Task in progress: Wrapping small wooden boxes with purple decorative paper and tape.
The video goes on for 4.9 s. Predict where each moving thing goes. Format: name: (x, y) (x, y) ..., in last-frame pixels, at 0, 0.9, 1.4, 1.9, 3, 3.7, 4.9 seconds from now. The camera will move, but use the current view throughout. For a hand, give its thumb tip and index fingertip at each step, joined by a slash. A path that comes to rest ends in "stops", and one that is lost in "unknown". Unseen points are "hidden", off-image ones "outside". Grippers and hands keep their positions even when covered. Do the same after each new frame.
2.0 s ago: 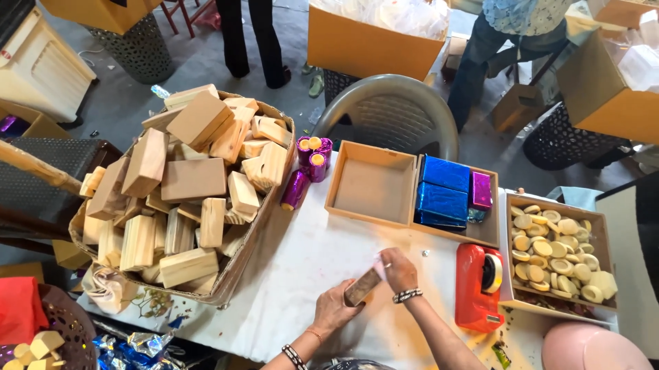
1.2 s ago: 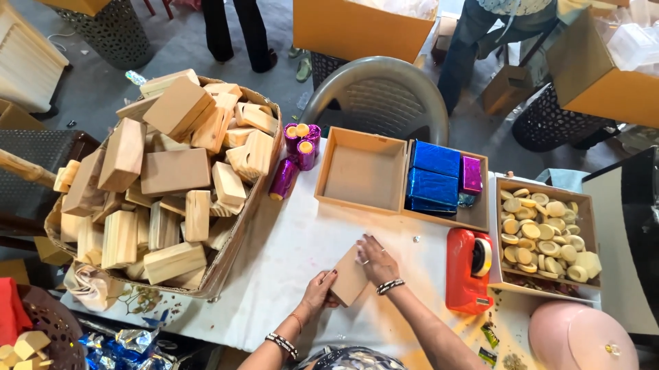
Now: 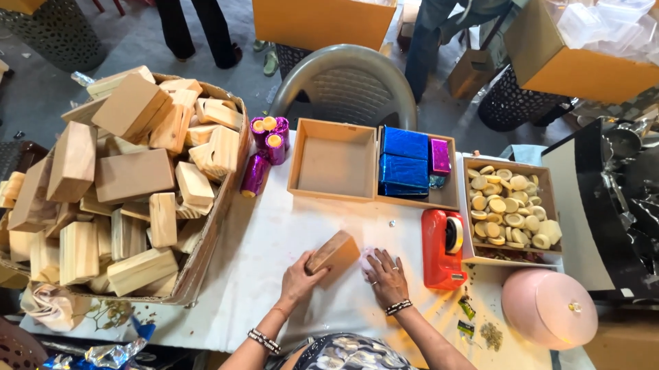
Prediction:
small hinged wooden box: (333, 257) (318, 266) (329, 267) (337, 277) (336, 254) (334, 261) (328, 274)
light pink cloth: (367, 262) (324, 256) (347, 246) (363, 267) (327, 262) (308, 276) (353, 250)
left hand: (327, 268)/(319, 255) (330, 285)/(301, 238) (332, 285)/(309, 249) (337, 293)/(329, 270) (328, 275)/(322, 261) (296, 262)/(316, 273) (314, 273)/(315, 270)
right hand: (369, 273)/(368, 256) (322, 258)/(319, 244) (344, 254)/(345, 242) (366, 276)/(362, 263) (331, 264)/(332, 258) (313, 286)/(307, 264) (356, 258)/(355, 246)

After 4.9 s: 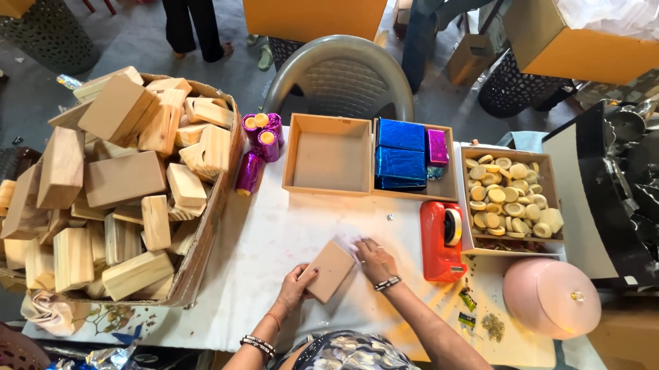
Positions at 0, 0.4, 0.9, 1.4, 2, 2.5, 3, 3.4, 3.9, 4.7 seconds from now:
small hinged wooden box: (329, 271) (331, 269) (328, 270) (323, 279) (323, 272) (323, 262) (318, 253) (313, 257) (318, 257) (319, 247)
light pink cloth: (352, 247) (371, 262) (350, 254) (329, 246) (332, 251) (379, 272) (389, 278) stops
left hand: (315, 271)/(316, 267) (314, 266)/(318, 266) (304, 260)/(319, 266) (314, 268)/(320, 268) (319, 277)/(322, 267) (311, 265)/(315, 258) (297, 235)/(307, 248) (289, 234)/(326, 253) (318, 253)/(331, 250) (294, 236)/(318, 240)
right hand: (357, 255)/(356, 243) (375, 281)/(373, 260) (357, 264)/(355, 253) (332, 263)/(330, 243) (336, 268)/(336, 249) (378, 287)/(388, 268) (352, 256)/(350, 250) (356, 250)/(347, 239) (322, 265)/(347, 238) (354, 258)/(348, 239)

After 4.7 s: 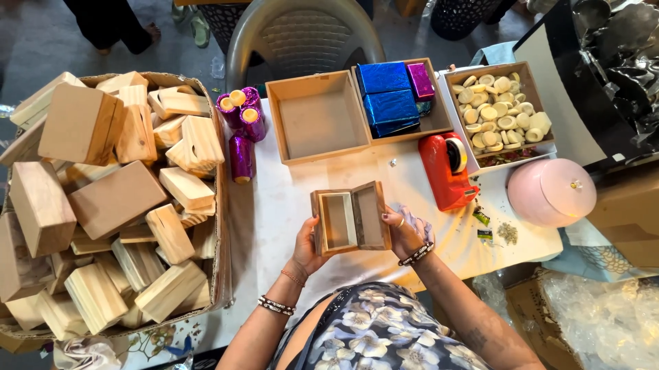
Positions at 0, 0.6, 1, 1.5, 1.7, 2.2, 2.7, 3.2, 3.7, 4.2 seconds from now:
small hinged wooden box: (350, 219) (365, 222) (353, 205) (346, 210) (348, 211) (357, 214) stops
light pink cloth: (418, 224) (418, 224) (418, 224) (401, 217) (400, 218) (408, 215) (429, 225) stops
round pink lid with gold knob: (568, 188) (568, 188) (568, 188) (568, 188) (568, 188) (568, 188) (568, 188) (568, 188) (568, 188) (576, 176)
left hand: (317, 216)/(340, 213) (329, 223)/(332, 209) (330, 225)/(321, 212) (340, 236)/(342, 245) (347, 236)/(348, 249) (345, 240)/(346, 255) (327, 237)/(332, 247) (324, 241)/(330, 249) (322, 239)/(328, 244) (324, 236)/(329, 242)
right hand: (385, 219)/(370, 202) (398, 207)/(384, 204) (394, 213)/(387, 211) (399, 242)/(401, 224) (398, 242)/(399, 222) (403, 238)/(404, 218) (468, 157)/(468, 153) (473, 147)/(478, 127) (518, 147)/(522, 141) (579, 176)/(578, 172)

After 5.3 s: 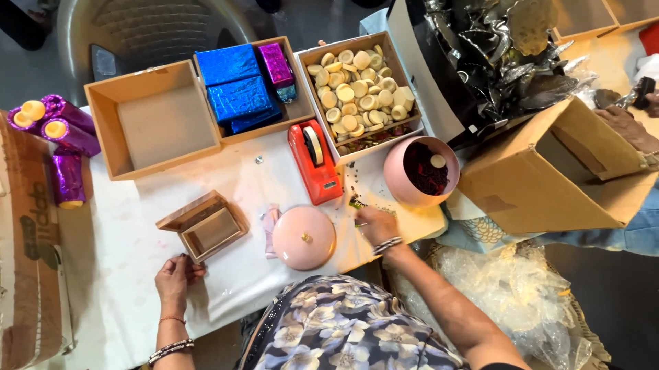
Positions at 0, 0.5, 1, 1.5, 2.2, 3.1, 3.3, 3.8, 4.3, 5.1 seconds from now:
right hand: (359, 219)/(358, 217) (391, 218)/(385, 211) (394, 218)/(387, 213) (366, 199)/(362, 192) (398, 172)/(395, 166) (428, 158)/(428, 156) (450, 148)/(451, 143) (520, 125)/(520, 105) (410, 171)/(413, 168) (440, 137)/(434, 140)

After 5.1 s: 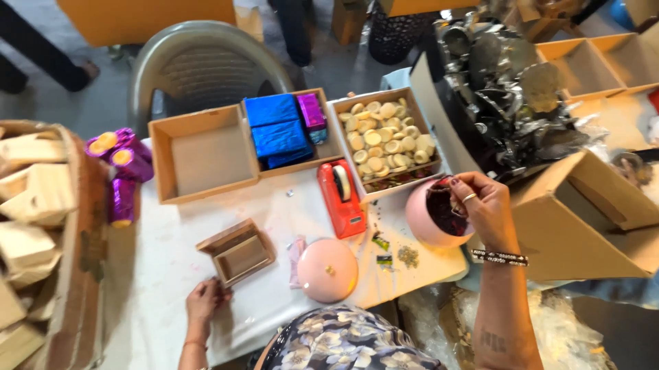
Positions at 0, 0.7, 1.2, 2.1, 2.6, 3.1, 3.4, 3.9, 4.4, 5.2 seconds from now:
black elastic band: (441, 195) (215, 291) (189, 306) (234, 263) (234, 262) (234, 262) (234, 262) (240, 256) (246, 250) (242, 254)
dark red elastic bands: (439, 191) (210, 291) (191, 306) (212, 309) (210, 295) (213, 271) hidden hidden hidden (235, 271)
left hand: (212, 278)/(219, 284) (202, 275)/(229, 270) (205, 276)/(230, 280) (208, 288)/(220, 290) (206, 277)/(216, 278) (196, 256)/(213, 255) (214, 270)/(216, 267) (246, 278)/(232, 266) (237, 288)/(229, 272) (228, 289)/(221, 271)
right hand: (455, 180)/(449, 183) (210, 297)/(219, 290) (181, 325)/(188, 309) (239, 260)/(230, 261) (246, 259)/(243, 257) (262, 271)/(266, 266) (252, 277)/(256, 269) (258, 278)/(244, 264) (255, 280)/(251, 268) (252, 277)/(248, 260)

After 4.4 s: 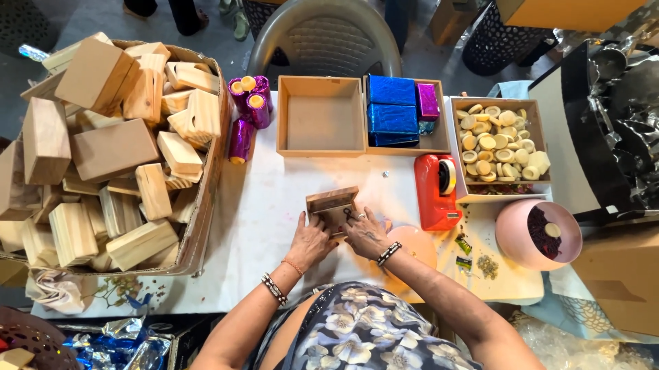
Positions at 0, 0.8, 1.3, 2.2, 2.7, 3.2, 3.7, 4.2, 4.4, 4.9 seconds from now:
round pink lid with gold knob: (411, 252) (411, 252) (411, 252) (411, 252) (454, 231) (463, 229) (550, 219) (583, 225) (582, 220) (583, 215)
left hand: (335, 244)/(329, 228) (330, 243)/(327, 225) (323, 217)/(314, 195) (335, 241)/(330, 206) (336, 239)/(331, 204) (334, 238)/(330, 204) (330, 240)/(329, 205) stops
right hand: (349, 242)/(347, 230) (349, 238)/(348, 222) (349, 215)/(349, 188) (353, 254)/(351, 219) (387, 240)/(388, 230) (405, 249)/(411, 245) (497, 235)/(504, 234) (556, 229)/(563, 226) (554, 223)/(561, 220) (549, 215)/(556, 214)

